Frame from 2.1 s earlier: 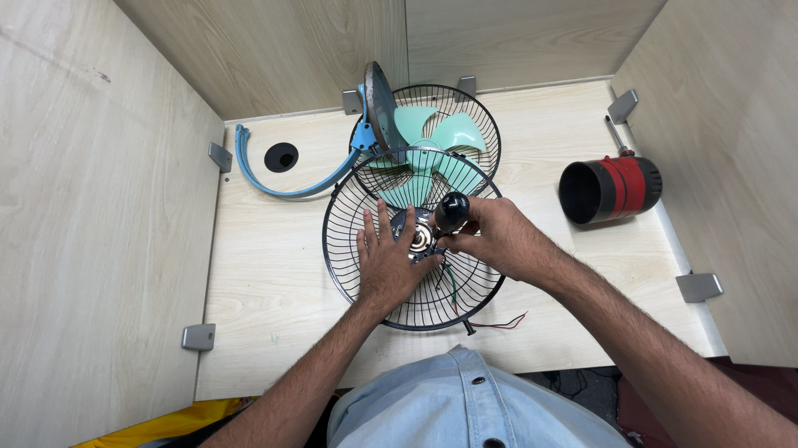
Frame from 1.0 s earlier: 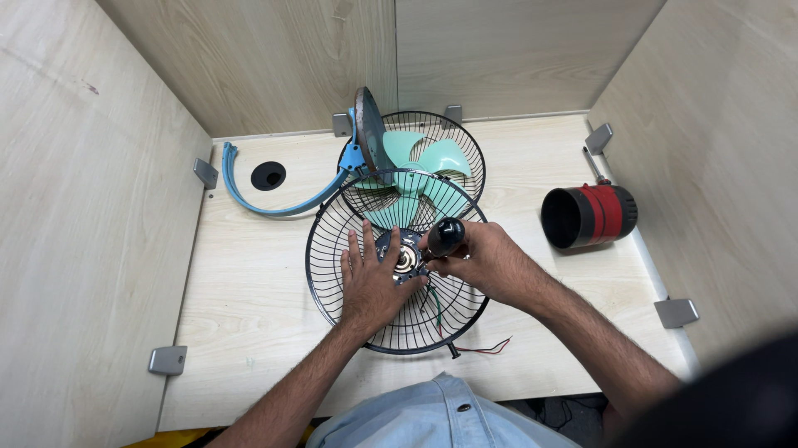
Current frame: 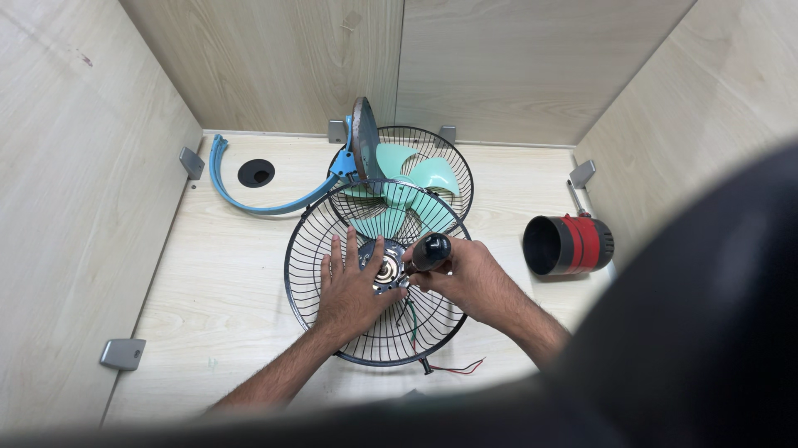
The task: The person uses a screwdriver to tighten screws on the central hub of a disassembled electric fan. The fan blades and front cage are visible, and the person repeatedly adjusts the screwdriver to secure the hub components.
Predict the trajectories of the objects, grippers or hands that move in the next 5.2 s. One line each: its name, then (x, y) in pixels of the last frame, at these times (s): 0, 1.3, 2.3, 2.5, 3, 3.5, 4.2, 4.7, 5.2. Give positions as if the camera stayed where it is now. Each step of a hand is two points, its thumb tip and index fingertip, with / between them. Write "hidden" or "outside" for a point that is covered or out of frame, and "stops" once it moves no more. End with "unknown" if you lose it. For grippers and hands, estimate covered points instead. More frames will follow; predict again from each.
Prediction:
black-handled screwdriver: (429, 253) (427, 257) (428, 256) (428, 255) (424, 256) (421, 253) (427, 253) (447, 261) (452, 266)
black wire fan cage with motor hub: (382, 270) (380, 269) (380, 268) (379, 267) (379, 267) (379, 268) (385, 269) (412, 275) (423, 283)
left hand: (407, 294)/(380, 241) (403, 293)/(377, 239) (403, 293)/(376, 239) (402, 293)/(376, 239) (397, 301)/(376, 242) (397, 303)/(378, 247) (404, 303)/(384, 249) (427, 306)/(411, 251) (438, 315)/(422, 260)
right hand: (413, 281)/(410, 265) (410, 281)/(403, 267) (412, 281)/(404, 265) (410, 280)/(403, 264) (408, 283)/(401, 267) (405, 282)/(399, 265) (410, 284)/(403, 267) (435, 288)/(427, 270) (437, 293)/(430, 274)

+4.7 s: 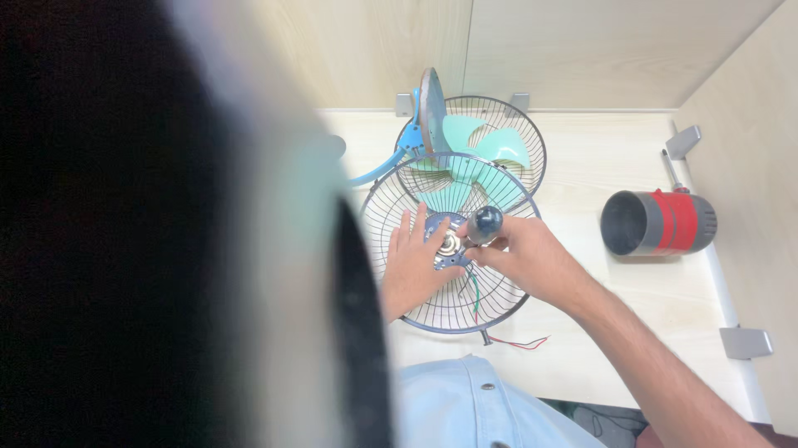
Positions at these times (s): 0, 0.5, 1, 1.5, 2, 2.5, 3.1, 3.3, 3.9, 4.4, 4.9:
black-handled screwdriver: (484, 227) (489, 232) (451, 219) (455, 218) (453, 213) (458, 209) (449, 211) (445, 210) (446, 207) (451, 214) (449, 224)
black wire fan cage with motor hub: (448, 243) (459, 250) (419, 236) stops
left hand: (464, 273)/(445, 219) (476, 282)/(457, 227) (439, 268)/(417, 215) stops
right hand: (472, 255)/(463, 237) (474, 260)/(466, 240) (441, 246)/(435, 230) (443, 245)/(435, 229) (442, 241)/(434, 226) (441, 239)/(434, 222) (442, 240)/(437, 228) (443, 238)/(440, 227) (439, 238)/(442, 221) (436, 241)/(432, 226) (445, 244)/(445, 244)

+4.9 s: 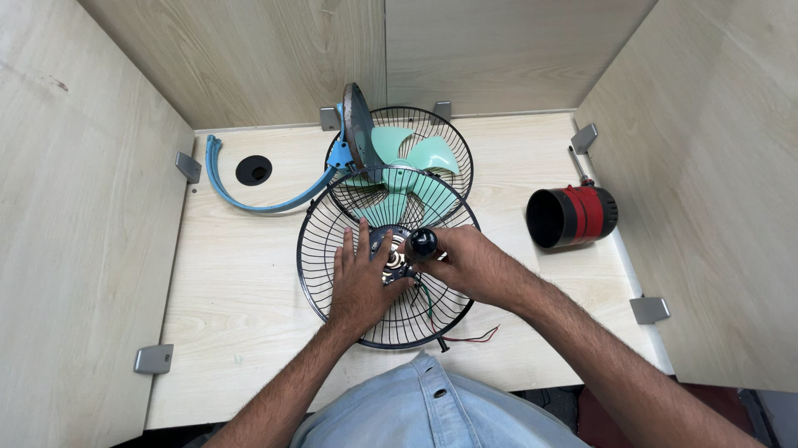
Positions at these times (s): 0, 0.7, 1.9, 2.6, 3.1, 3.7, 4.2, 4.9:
black-handled screwdriver: (421, 244) (424, 244) (423, 226) (425, 229) (428, 231) (448, 221) (447, 218) (453, 211)
black wire fan cage with motor hub: (390, 256) (393, 256) (394, 252) (393, 253) (400, 250) (417, 252) stops
left hand: (413, 283)/(389, 232) (414, 280)/(389, 231) (415, 278)/(387, 228) (392, 264)/(389, 246) (403, 253)/(397, 248) (431, 264)/(423, 252) stops
right hand: (418, 264)/(418, 263) (414, 267)/(403, 251) (419, 253)/(416, 240) (410, 254)/(418, 244) (420, 255)/(429, 251) (437, 248)/(435, 232) (442, 248)/(437, 230) (434, 236)/(439, 226)

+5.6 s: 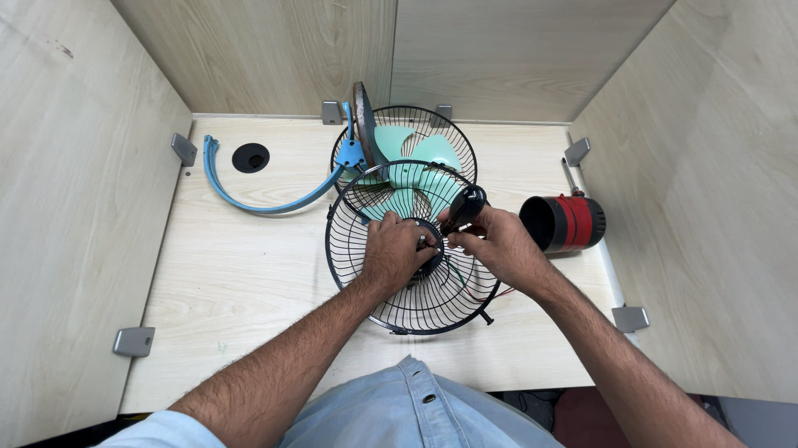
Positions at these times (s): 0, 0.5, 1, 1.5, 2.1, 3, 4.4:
black-handled screwdriver: (464, 208) (467, 209) (460, 212) (468, 206) (458, 205) (451, 208) (444, 200)
right hand: (454, 238)/(447, 219) (456, 239)/(450, 218) (440, 238)/(456, 228) (454, 235)/(445, 218) (441, 233)/(455, 216) (440, 240)/(447, 222) (437, 233)/(432, 214)

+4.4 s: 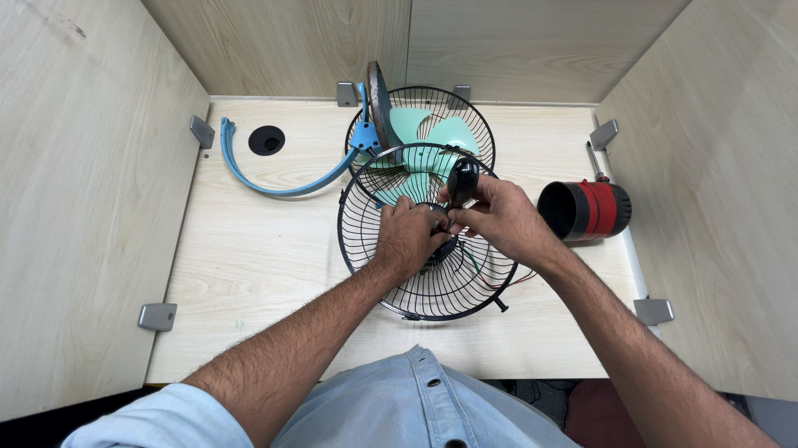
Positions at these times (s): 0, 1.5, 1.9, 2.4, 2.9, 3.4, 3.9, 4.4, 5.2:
black-handled screwdriver: (461, 183) (481, 188) stops
right hand: (453, 217)/(448, 197) (471, 221)/(464, 199) (472, 222)/(464, 200) (473, 218)/(464, 197) (475, 220)/(465, 199) (474, 219)/(466, 199) (473, 219)/(465, 198) (473, 220)/(465, 199) (465, 219)/(475, 201)

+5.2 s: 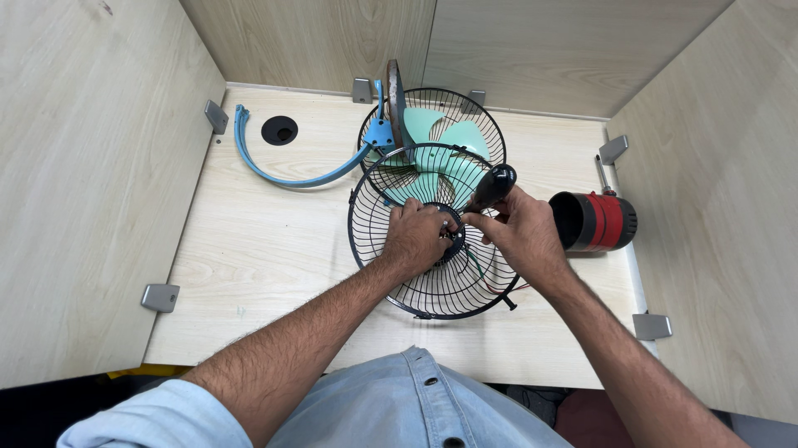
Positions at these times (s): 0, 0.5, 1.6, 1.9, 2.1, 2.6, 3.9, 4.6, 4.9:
black-handled screwdriver: (493, 188) (499, 194) (504, 193) (503, 193) (504, 193) (505, 193) (485, 198) stops
right hand: (472, 221)/(482, 205) (470, 222)/(468, 209) (474, 220)/(470, 208) (473, 220)/(470, 209) (473, 219)/(469, 209) (473, 219)/(470, 209) (471, 227)/(465, 207) stops

